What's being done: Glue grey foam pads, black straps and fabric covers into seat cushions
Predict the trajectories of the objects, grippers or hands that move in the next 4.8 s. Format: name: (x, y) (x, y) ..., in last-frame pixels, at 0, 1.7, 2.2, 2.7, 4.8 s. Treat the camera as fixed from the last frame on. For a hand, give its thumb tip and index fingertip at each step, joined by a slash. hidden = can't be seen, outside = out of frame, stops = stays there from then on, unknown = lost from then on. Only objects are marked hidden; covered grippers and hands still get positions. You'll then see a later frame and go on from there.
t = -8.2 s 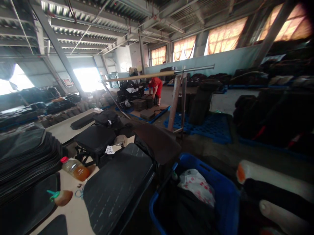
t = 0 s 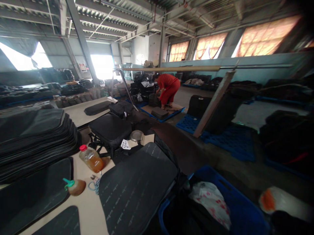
black fabric cover with printed lettering: (60, 223) (60, 223) (60, 223) (60, 223) outside

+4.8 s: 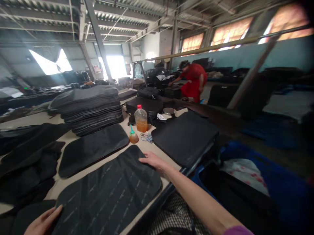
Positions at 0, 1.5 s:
black fabric cover with printed lettering: (110, 195) (96, 147)
right hand: (140, 160)/(138, 159) (143, 167)/(137, 163)

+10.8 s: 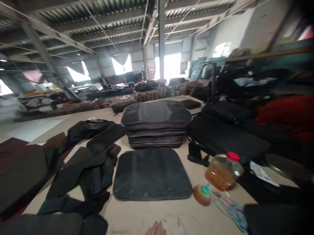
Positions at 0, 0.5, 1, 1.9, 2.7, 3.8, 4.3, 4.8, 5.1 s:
dark grey foam pad: (44, 225) (44, 225) outside outside outside outside stops
small glue bottle with green nozzle: (202, 195) (202, 195) (202, 195) (202, 195) (202, 195) hidden hidden hidden outside

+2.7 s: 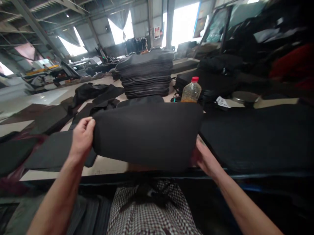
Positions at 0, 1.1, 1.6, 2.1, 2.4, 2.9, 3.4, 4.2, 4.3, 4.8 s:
dark grey foam pad: (146, 135) (144, 150) stops
small glue bottle with green nozzle: (174, 101) hidden hidden hidden (105, 151) (92, 158) (102, 146) (132, 126) (142, 125) (182, 125)

